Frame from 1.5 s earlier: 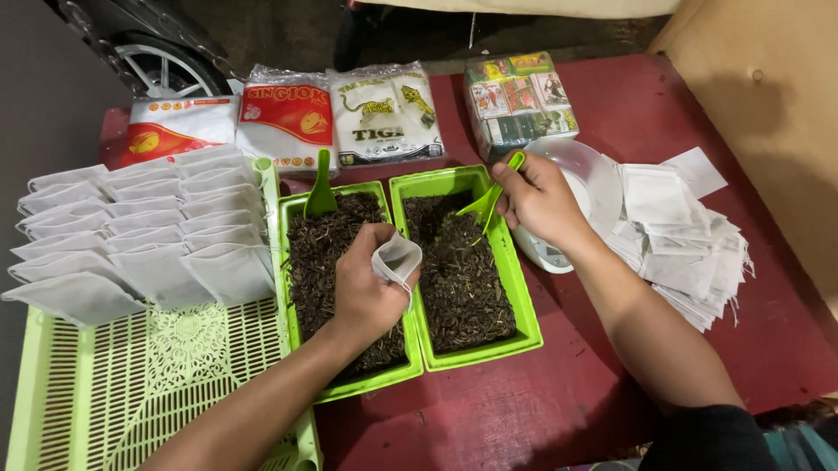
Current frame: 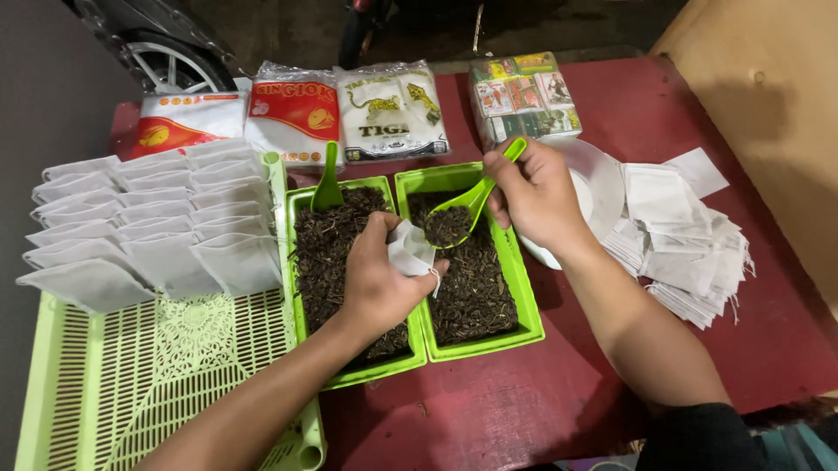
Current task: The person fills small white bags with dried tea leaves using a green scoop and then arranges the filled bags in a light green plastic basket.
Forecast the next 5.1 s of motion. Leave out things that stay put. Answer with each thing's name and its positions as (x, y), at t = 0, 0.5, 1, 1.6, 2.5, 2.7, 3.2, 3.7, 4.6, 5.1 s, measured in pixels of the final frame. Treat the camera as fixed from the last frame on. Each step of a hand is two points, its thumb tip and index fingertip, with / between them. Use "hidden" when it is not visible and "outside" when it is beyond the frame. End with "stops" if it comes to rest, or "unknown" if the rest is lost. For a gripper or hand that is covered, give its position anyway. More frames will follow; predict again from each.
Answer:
green plastic scoop: (467, 205) (447, 213) (444, 213) (441, 227) (439, 232) (439, 232) (435, 238) (430, 244) (458, 232) (471, 200)
left hand: (444, 267)/(404, 229) (439, 263)/(398, 230) (436, 258)/(400, 215) (441, 259)/(410, 229) (436, 266)/(406, 224) (440, 263)/(408, 231) (441, 257)/(399, 224) (429, 253)/(396, 223) stops
right hand: (491, 155)/(487, 172) (466, 176)/(462, 192) (462, 185)/(458, 199) (454, 201)/(453, 213) (458, 207)/(454, 217) (456, 210)/(452, 218) (448, 234)/(445, 236) (437, 254)/(434, 252) (460, 205)/(456, 202) (477, 184)/(477, 178)

